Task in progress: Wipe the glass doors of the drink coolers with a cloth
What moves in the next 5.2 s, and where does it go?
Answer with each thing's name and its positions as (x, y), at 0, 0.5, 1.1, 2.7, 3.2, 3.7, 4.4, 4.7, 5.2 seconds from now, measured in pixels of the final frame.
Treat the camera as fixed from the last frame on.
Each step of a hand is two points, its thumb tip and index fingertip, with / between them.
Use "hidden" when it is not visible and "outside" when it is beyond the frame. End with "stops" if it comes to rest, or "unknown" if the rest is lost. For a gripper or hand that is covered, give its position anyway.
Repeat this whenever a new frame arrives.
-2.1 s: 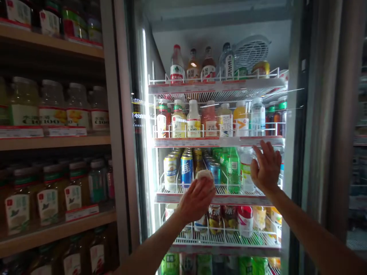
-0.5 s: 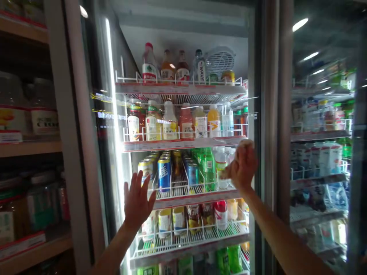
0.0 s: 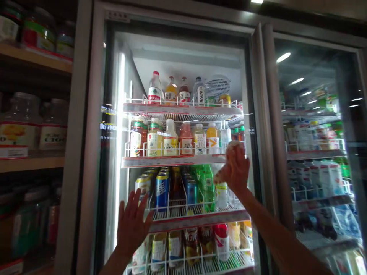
white cleaning cloth: (231, 153) (244, 142) (232, 128) (219, 147) (234, 166) (239, 183) (216, 211) (207, 204) (147, 237)
right hand: (223, 163)/(225, 149) (232, 149)/(237, 135) (224, 136)/(230, 121) (213, 159)/(217, 144) (227, 177)/(234, 162) (229, 196)/(231, 179) (218, 226)/(216, 211) (206, 225)/(205, 208) (157, 257)/(144, 243)

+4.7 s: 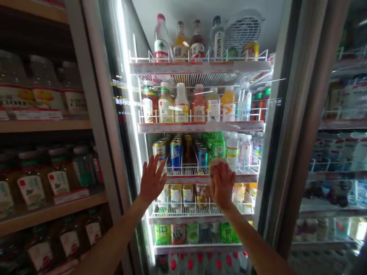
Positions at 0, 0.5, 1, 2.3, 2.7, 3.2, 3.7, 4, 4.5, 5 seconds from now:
white cleaning cloth: (216, 166) (164, 185) (137, 204) (212, 144) (257, 140) (253, 133) (247, 127) (260, 120) (255, 117) (248, 109)
left hand: (164, 173)/(165, 160) (143, 186)/(147, 174) (127, 184)/(132, 172) (174, 159)/(173, 145) (175, 159)/(173, 145) unknown
right hand: (213, 181)/(214, 168) (173, 198)/(163, 188) (145, 213)/(130, 209) (212, 159)/(208, 147) (245, 152)/(256, 138) (240, 146)/(251, 131) (235, 140)/(245, 125) (245, 133)/(256, 117) (241, 128)/(251, 112) unknown

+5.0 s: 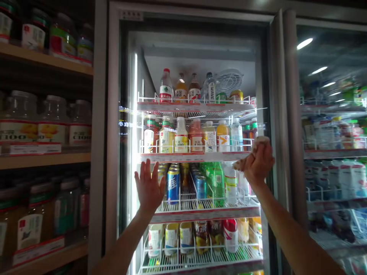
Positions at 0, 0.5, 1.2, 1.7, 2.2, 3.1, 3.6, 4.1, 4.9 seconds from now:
white cleaning cloth: (243, 144) (236, 137) (179, 144) (187, 137) (209, 140) (252, 114) (242, 122) (226, 125) (191, 137)
left hand: (163, 176)/(158, 163) (163, 177)/(157, 163) (150, 179)/(146, 165) (152, 160)/(146, 146) (156, 156)/(149, 141) (155, 156)/(150, 141) (156, 156)/(149, 141) (156, 157)/(150, 142) (177, 154)/(175, 138)

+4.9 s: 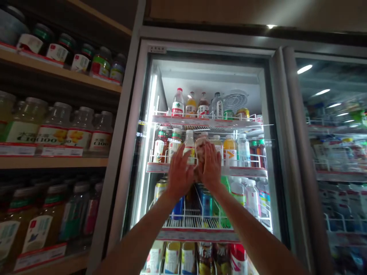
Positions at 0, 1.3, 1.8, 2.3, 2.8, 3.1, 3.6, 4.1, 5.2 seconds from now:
white cleaning cloth: (201, 148) (180, 146) (174, 145) (202, 153) (209, 162) (161, 149) (154, 158) (158, 164) (190, 158)
left hand: (188, 164)/(188, 149) (182, 158)/(188, 154) (182, 160)/(184, 150) (203, 169)/(211, 162) (206, 177)/(214, 171) (178, 164)/(180, 153) (172, 173)/(172, 161) (177, 181)/(177, 168) (194, 174)/(199, 162)
right hand: (201, 160)/(206, 144) (242, 161)/(244, 149) (243, 161)/(245, 149) (243, 161)/(245, 150) (241, 164)/(245, 152) (242, 164)/(245, 152) (242, 166)/(246, 153) (241, 170)/(245, 157) (231, 183)/(235, 167)

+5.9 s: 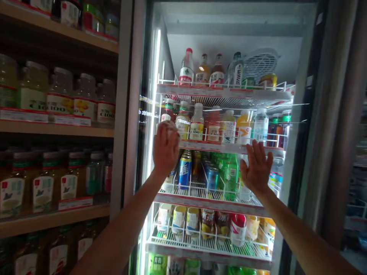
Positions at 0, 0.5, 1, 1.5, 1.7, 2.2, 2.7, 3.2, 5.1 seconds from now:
white cleaning cloth: (167, 128) (153, 130) (156, 135) (146, 138) (189, 169) (179, 178) (199, 186) (211, 207) (265, 223)
left hand: (184, 147)/(186, 134) (172, 146)/(172, 132) (175, 152)/(176, 139) (163, 156)/(163, 143) (185, 179)/(190, 169) (178, 189)/(184, 180) (192, 194)/(202, 187) (201, 214)/(213, 208) (225, 232)/(223, 212)

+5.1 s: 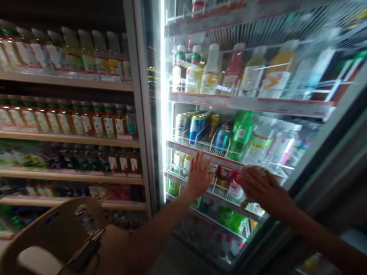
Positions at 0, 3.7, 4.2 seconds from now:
white cleaning cloth: (250, 177) outside hidden
right hand: (247, 185)/(239, 178) outside unknown

